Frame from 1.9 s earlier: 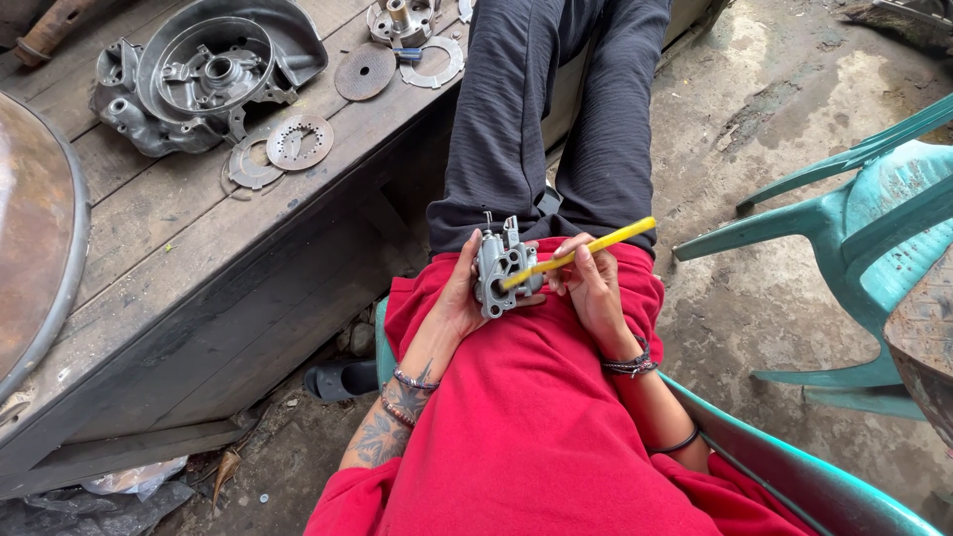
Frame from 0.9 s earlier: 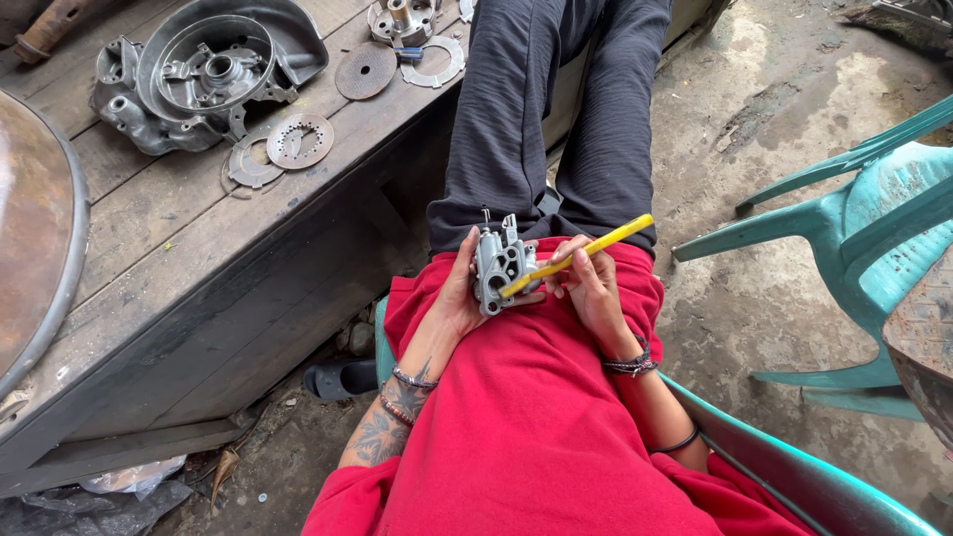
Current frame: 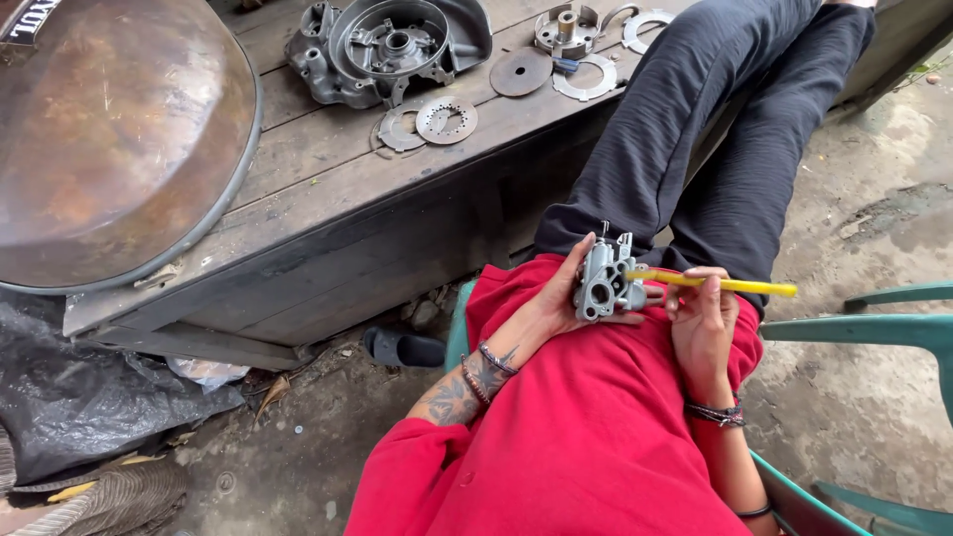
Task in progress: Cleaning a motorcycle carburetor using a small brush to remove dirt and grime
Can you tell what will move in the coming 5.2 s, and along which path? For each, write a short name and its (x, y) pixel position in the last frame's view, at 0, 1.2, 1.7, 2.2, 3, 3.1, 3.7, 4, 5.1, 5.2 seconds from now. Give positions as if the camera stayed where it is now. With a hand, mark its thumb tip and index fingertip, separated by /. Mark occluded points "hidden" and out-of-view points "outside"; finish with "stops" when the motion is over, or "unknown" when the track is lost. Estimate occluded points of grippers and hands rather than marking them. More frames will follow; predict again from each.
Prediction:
silver metal carburetor: (609, 280) (609, 279) (615, 288) (615, 292) (615, 295) (616, 302) (615, 310) (605, 316) (595, 321) (595, 322)
yellow toothbrush: (710, 283) (711, 275) (694, 294) (712, 293) (728, 289) (727, 290) (726, 288) (715, 290) (715, 294) (706, 293)
left hand: (596, 230)/(633, 253) (594, 232)/(637, 255) (600, 238)/(636, 261) (603, 239)/(639, 266) (612, 243)/(648, 270) (612, 248)/(642, 273) (612, 258)/(634, 284) (597, 270)/(614, 291) (596, 281)/(606, 285) (588, 283)/(596, 288)
right hand: (718, 278)/(692, 274) (717, 268)/(696, 268) (701, 287)/(677, 292) (721, 285)/(698, 291) (739, 282)/(718, 270) (734, 284)/(712, 275) (736, 284)/(712, 280) (727, 284)/(697, 282) (729, 290)/(694, 287) (721, 288)/(688, 286)

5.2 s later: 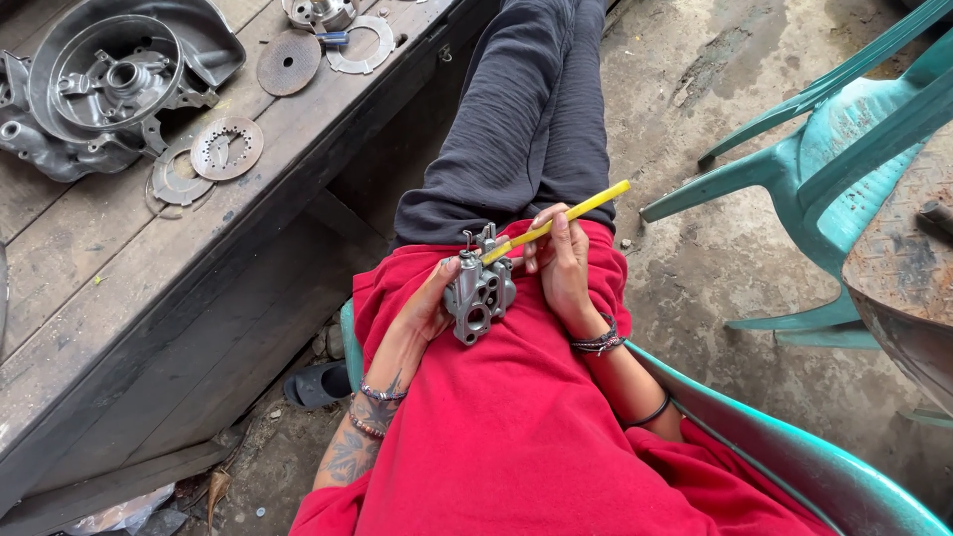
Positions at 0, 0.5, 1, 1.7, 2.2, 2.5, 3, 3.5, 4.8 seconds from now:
silver metal carburetor: (479, 292) (478, 292) (477, 292) (478, 292) (476, 292) (478, 292) (479, 292) (479, 285) (496, 270)
yellow toothbrush: (555, 223) (567, 218) (556, 223) (555, 221) (564, 219) (566, 219) (560, 223) (544, 186) (573, 219)
left hand: (453, 260)/(469, 258) (453, 257)/(471, 252) (451, 256)/(471, 249) (451, 262)/(466, 260) (451, 259)/(465, 257) (452, 258)/(467, 256) (454, 255)/(473, 249) (441, 243)/(482, 246) (461, 225)/(508, 227)
right hand: (565, 213)/(538, 224) (577, 210)/(552, 216) (565, 214)/(539, 223) (562, 213)/(537, 222) (573, 211)/(547, 217) (574, 211)/(548, 218) (566, 214)/(540, 222) (541, 179)/(520, 197) (573, 209)/(548, 217)

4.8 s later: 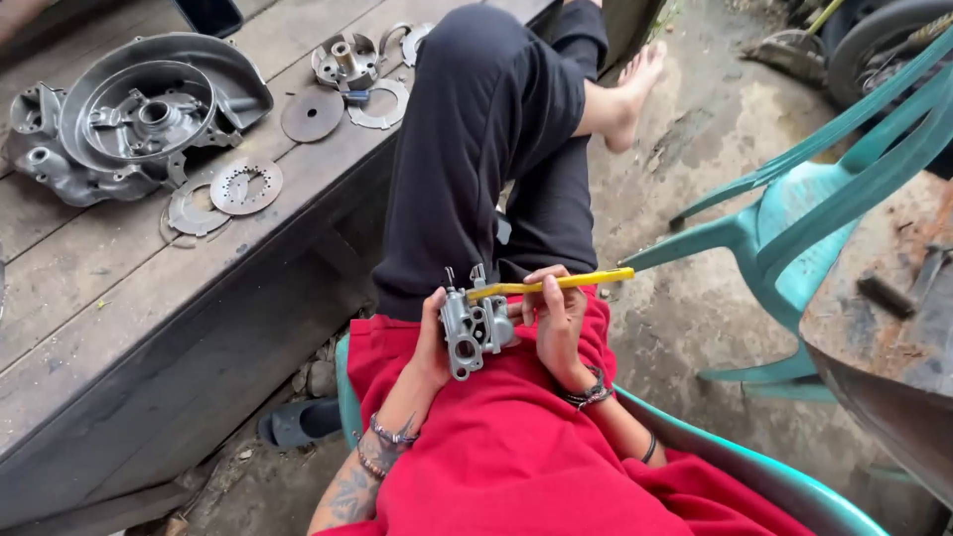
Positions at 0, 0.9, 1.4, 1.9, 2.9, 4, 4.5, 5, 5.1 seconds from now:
silver metal carburetor: (475, 326) (475, 323) (479, 321) (481, 317) (488, 323) (491, 327) (496, 335) stops
yellow toothbrush: (551, 283) (561, 291) (562, 287) (571, 276) (571, 281) (578, 276) (588, 280) stops
left hand: (445, 281)/(488, 285) (443, 277)/(484, 284) (447, 281)/(482, 290) (453, 273)/(494, 282) (473, 280)/(497, 289) (480, 281)/(510, 287) (496, 297)/(516, 296) (492, 301)/(509, 293) (488, 304)/(504, 294)
right hand: (551, 274)/(528, 279) (560, 278)/(537, 282) (567, 274)/(543, 282) (566, 261)/(546, 272) (582, 268)/(557, 277) (585, 265)/(562, 265) (601, 268)/(574, 275) stops

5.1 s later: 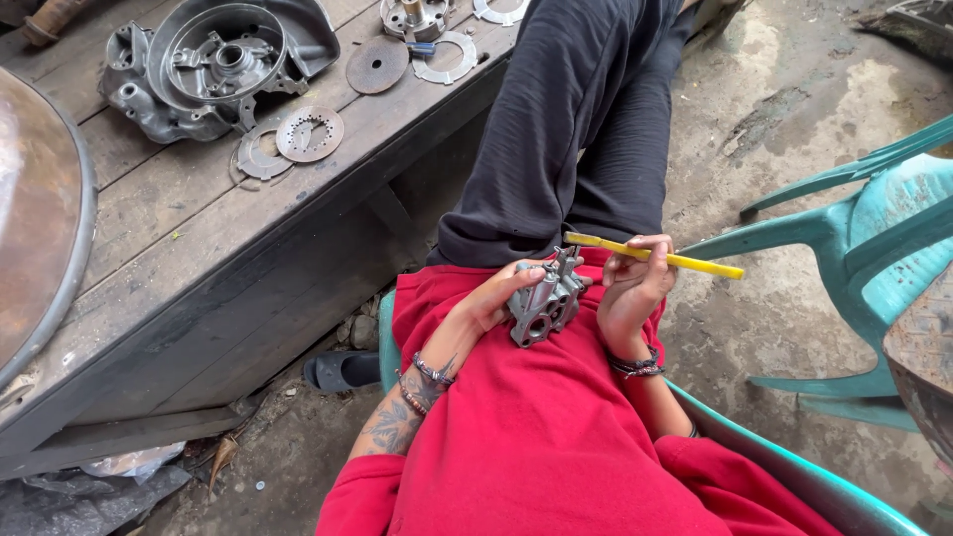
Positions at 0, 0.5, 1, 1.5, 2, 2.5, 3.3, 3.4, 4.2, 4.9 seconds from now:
silver metal carburetor: (546, 299) (530, 275) stops
yellow toothbrush: (654, 256) (638, 251) (638, 257) (596, 265) (615, 250) (625, 248) (628, 248) (589, 272) (620, 247) (633, 233)
left hand: (540, 270)/(557, 263) (516, 225)/(559, 242) (507, 224)/(563, 245) (507, 222)/(545, 243) (508, 222)/(545, 245) (512, 223)/(547, 246) (516, 221)/(552, 245) stops
right hand: (671, 243)/(639, 248) (643, 239)/(620, 245) (652, 242)/(618, 262) (596, 253)/(568, 271) (620, 237)/(595, 247) (633, 234)/(610, 247) (620, 247)/(604, 254) (577, 278)/(564, 284) (610, 245)/(592, 256) (623, 227)/(604, 238)

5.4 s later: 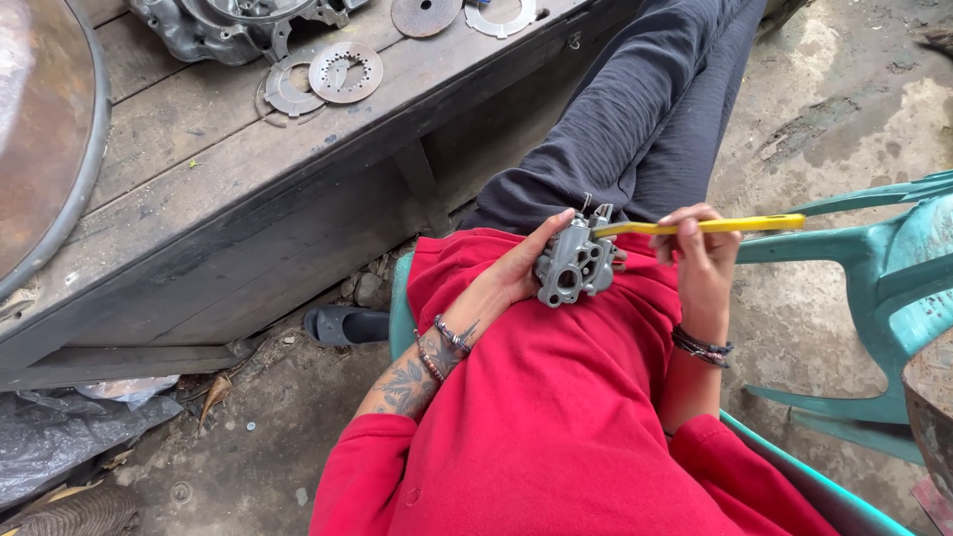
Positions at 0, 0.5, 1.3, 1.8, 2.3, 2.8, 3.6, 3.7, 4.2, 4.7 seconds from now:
silver metal carburetor: (576, 261) (574, 257) (548, 246) (576, 268) (577, 270) (578, 262) (580, 250) stops
yellow toothbrush: (698, 226) (650, 250) (655, 250) (651, 235) (643, 241) (649, 246) (657, 242) (655, 237) (654, 239) (652, 248)
left hand: (581, 200)/(606, 232) (573, 201)/(597, 232) (529, 198)/(586, 228) (572, 209)/(598, 242) (573, 212)/(591, 244) (580, 204)/(606, 236) (562, 196)/(598, 224) (561, 199)/(596, 226) (562, 195)/(595, 219) (562, 196)/(603, 200)
right hand: (688, 215)/(662, 226) (640, 245)/(615, 253) (680, 237)/(654, 231) (693, 224)/(650, 227) (686, 222)/(652, 230) (685, 222)/(654, 238) (699, 218)/(665, 231) (701, 219)/(666, 228) (696, 222)/(661, 233) (696, 224)/(659, 241)

